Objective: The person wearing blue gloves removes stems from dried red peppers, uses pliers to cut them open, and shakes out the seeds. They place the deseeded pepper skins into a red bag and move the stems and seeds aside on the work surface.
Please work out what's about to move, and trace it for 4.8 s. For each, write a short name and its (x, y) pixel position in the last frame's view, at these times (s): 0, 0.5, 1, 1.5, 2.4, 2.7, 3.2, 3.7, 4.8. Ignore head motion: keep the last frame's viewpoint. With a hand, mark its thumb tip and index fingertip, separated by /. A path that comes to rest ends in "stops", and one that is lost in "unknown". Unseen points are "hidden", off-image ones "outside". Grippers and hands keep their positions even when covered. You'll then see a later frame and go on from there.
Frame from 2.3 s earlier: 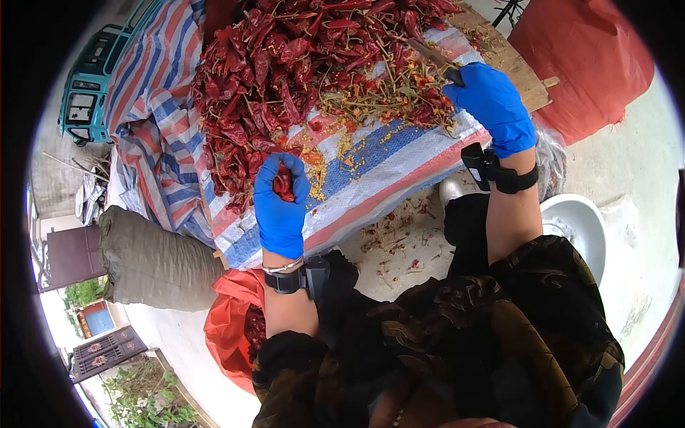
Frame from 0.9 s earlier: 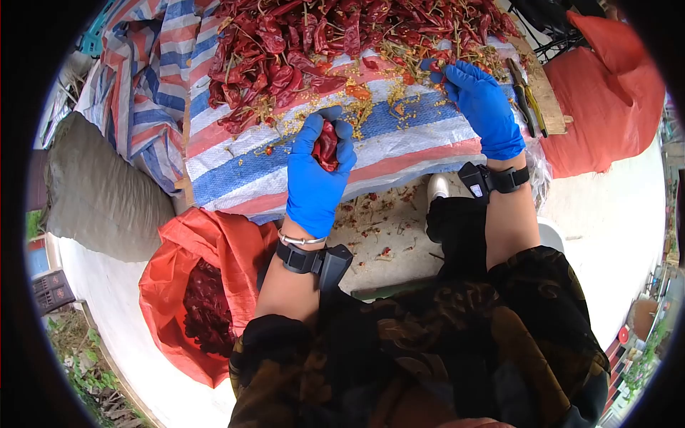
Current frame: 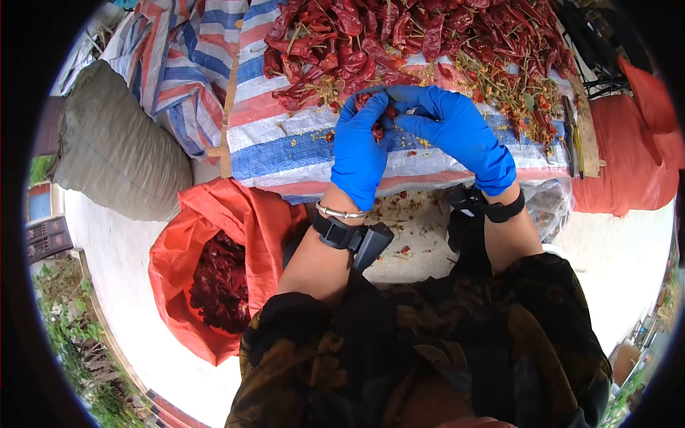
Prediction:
handful of dried red peppers: (372, 113) (356, 99) (383, 98) (350, 101) (402, 116) (373, 101) (333, 106) (345, 93) (351, 90)
left hand: (383, 103)/(382, 92) (353, 80)/(355, 71) (379, 72)/(391, 71) (367, 80)/(367, 85) (422, 118)/(417, 102) (396, 97)/(387, 87) (339, 92)/(334, 92) (371, 83)/(363, 77) (378, 84)/(374, 91)
right hand: (404, 123)/(394, 101) (435, 60)/(429, 42) (434, 69)/(413, 70) (445, 82)/(441, 81) (441, 85)/(430, 91) (462, 71)/(462, 63) (403, 94)/(388, 67) (408, 70)/(401, 58) (433, 67)/(436, 42)

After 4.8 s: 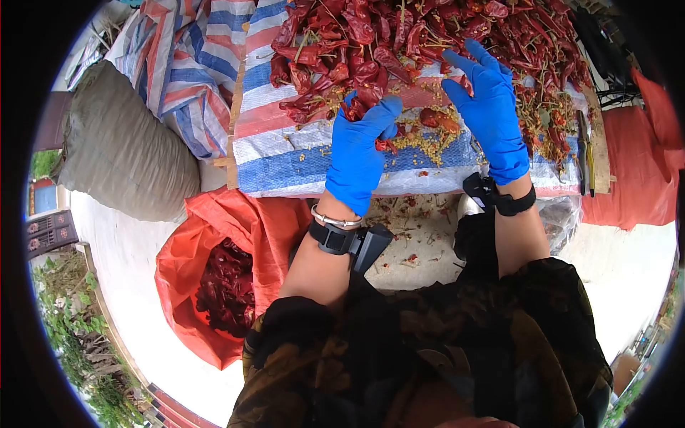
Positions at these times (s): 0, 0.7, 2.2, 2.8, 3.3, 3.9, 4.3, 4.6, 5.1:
handful of dried red peppers: (362, 109) (339, 105) (361, 104) (310, 110) (366, 97) (401, 110) (399, 112) (400, 113) (337, 98)
left hand: (392, 103)/(386, 110) (355, 89)/(359, 84) (401, 104)/(392, 97) (324, 83)/(315, 79) (398, 94)/(376, 76) (426, 117)/(409, 97) (429, 118)/(423, 98) (430, 127)/(429, 109) (373, 94)/(370, 89)
right hand: (448, 82)/(453, 55) (418, 89)/(407, 74) (446, 75)/(430, 71) (390, 118)/(379, 93) (424, 82)/(425, 73) (436, 91)/(427, 81) (438, 102)/(422, 97) (443, 94)/(429, 92) (445, 81)/(443, 55)

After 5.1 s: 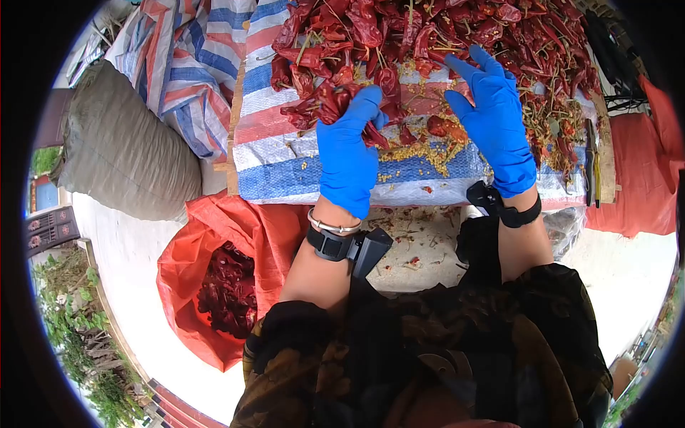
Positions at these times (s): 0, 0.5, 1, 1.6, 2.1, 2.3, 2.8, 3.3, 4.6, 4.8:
yellow and black handled pliers: (593, 157) (593, 157) (593, 157) (593, 157) (593, 157) (593, 157) (593, 157) hidden (600, 140) (544, 148)
handful of dried red peppers: (340, 107) (330, 105) (339, 101) (396, 112) (424, 139) (361, 101) (359, 103) (361, 110) (379, 143) (382, 143)
left hand: (379, 103)/(376, 98) (351, 91)/(354, 86) (358, 91)/(358, 78) (429, 118)/(408, 95) (453, 142)/(441, 122) (394, 95)/(378, 83) (387, 99)/(369, 77) (380, 100)/(364, 81) (403, 141)/(393, 122) (414, 142)/(403, 120)
right hand: (455, 90)/(454, 61) (409, 111)/(406, 86) (441, 94)/(425, 81) (438, 102)/(437, 96) (456, 94)/(443, 92) (479, 83)/(471, 69) (492, 89)/(496, 68) (594, 116)/(604, 105) (596, 160)/(587, 152) (552, 191)/(526, 178)

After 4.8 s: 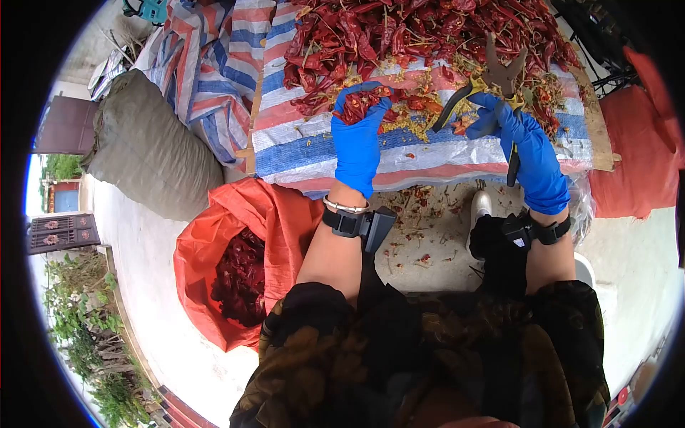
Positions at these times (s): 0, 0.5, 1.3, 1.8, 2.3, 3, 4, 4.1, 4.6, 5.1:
yellow and black handled pliers: (495, 90) (445, 137) (443, 145) (448, 148) (453, 149) (448, 153) (484, 128) (518, 107) hidden hidden
handful of dried red peppers: (360, 106) (364, 115) (384, 120) (398, 130) (359, 116) (377, 123) (348, 111) (345, 111) (294, 127) hidden
left hand: (384, 102)/(374, 88) (388, 112)/(376, 96) (384, 125)/(389, 101) (391, 135)/(403, 110) (376, 109)/(366, 97) (389, 119)/(387, 105) (364, 103)/(351, 95) (364, 104)/(353, 95) (313, 124)/(298, 116) (224, 268)/(191, 269)
right hand: (502, 114)/(483, 116) (456, 161)/(439, 164) (449, 174)/(443, 169) (450, 174)/(460, 162) (453, 163)/(456, 183) (457, 164)/(445, 188) (488, 138)/(482, 163) (514, 112)/(504, 121) (554, 102)/(560, 94) (553, 100)/(564, 85)

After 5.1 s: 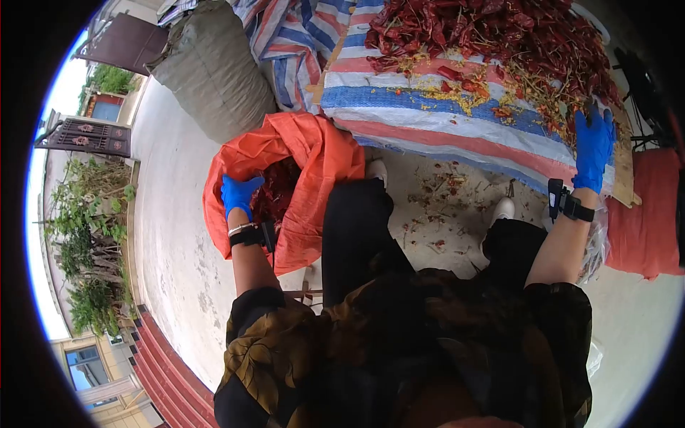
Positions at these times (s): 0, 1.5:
left hand: (258, 180)/(226, 173) (449, 30)/(435, 8)
right hand: (583, 114)/(595, 105) (531, 72)/(531, 61)

